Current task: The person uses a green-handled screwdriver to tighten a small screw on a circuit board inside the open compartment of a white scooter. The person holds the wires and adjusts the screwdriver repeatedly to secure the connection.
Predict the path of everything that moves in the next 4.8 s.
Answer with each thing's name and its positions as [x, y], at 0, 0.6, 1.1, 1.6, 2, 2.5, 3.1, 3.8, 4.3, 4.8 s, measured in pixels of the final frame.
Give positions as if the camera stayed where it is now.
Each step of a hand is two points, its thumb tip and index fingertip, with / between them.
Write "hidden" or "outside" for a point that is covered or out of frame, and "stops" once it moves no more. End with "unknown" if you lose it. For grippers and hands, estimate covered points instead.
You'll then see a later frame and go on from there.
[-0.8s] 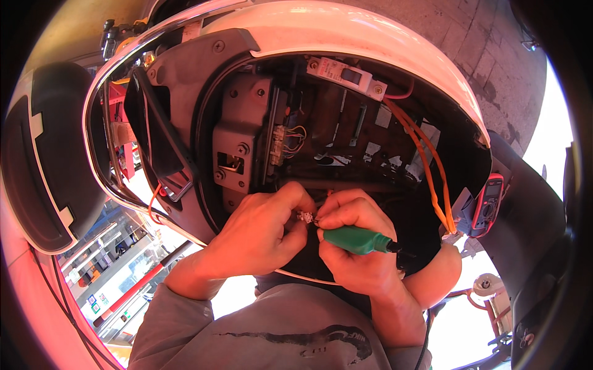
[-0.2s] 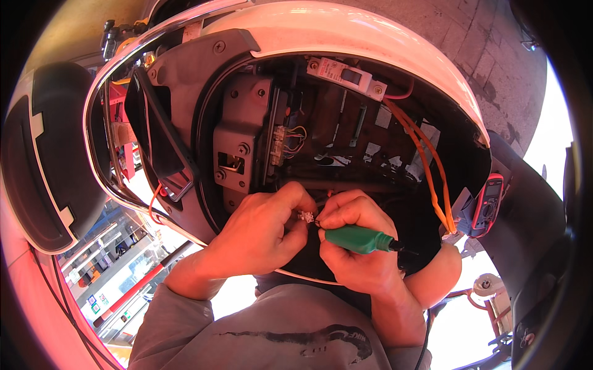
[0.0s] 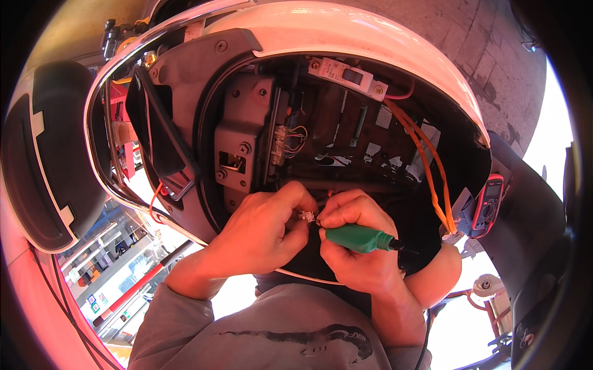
green-handled screwdriver: [358, 239] [358, 240] [358, 239] [357, 240] [357, 244] [355, 243] [355, 241] [360, 237] [360, 234] [335, 208]
left hand: [302, 223]/[303, 209] [302, 223]/[303, 210] [303, 224]/[304, 210] [304, 224]/[305, 211] [305, 224]/[305, 212] [305, 224]/[305, 211] [299, 224]/[304, 213] [298, 223]/[307, 212] [295, 221]/[304, 212] [287, 196]/[293, 186]
right hand: [322, 234]/[328, 225] [323, 234]/[329, 225] [323, 234]/[329, 226] [324, 235]/[328, 226] [325, 236]/[328, 227] [321, 238]/[326, 228] [322, 240]/[323, 226] [322, 235]/[330, 226] [324, 232]/[331, 220] [302, 227]/[317, 209]

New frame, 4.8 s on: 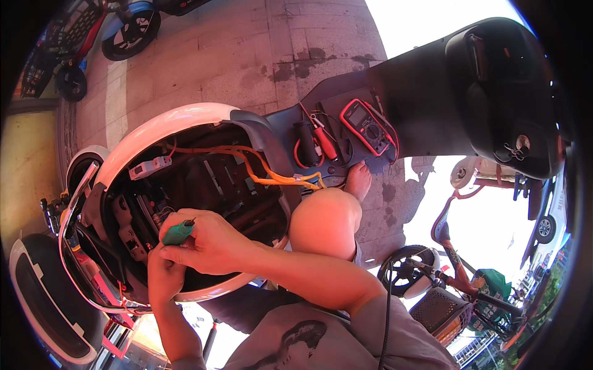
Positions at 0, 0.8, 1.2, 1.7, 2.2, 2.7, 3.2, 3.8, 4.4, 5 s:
green-handled screwdriver: [178, 233] [199, 223] [216, 243] [215, 245] [213, 247] [195, 242] [394, 176] [355, 141] [392, 153] [325, 138]
small white wire connector: [187, 252] [186, 251] [191, 257] [188, 256] [188, 257] [186, 245] [185, 236] [177, 223] stops
left hand: [185, 251]/[184, 243] [189, 256]/[190, 248] [195, 264]/[195, 252] [192, 265]/[191, 253] [194, 266]/[192, 254] [188, 258]/[188, 248] [185, 238]/[182, 224] [180, 249]/[167, 233] [190, 248]/[182, 244] [188, 255]/[183, 253]
right hand: [168, 253]/[167, 239] [185, 243]/[176, 231] [203, 256]/[192, 249] [203, 259]/[192, 249] [202, 260]/[190, 250] [185, 252]/[176, 241] [368, 179]/[369, 169] [346, 146]/[347, 138] [379, 165]/[379, 155] [326, 144]/[331, 141]

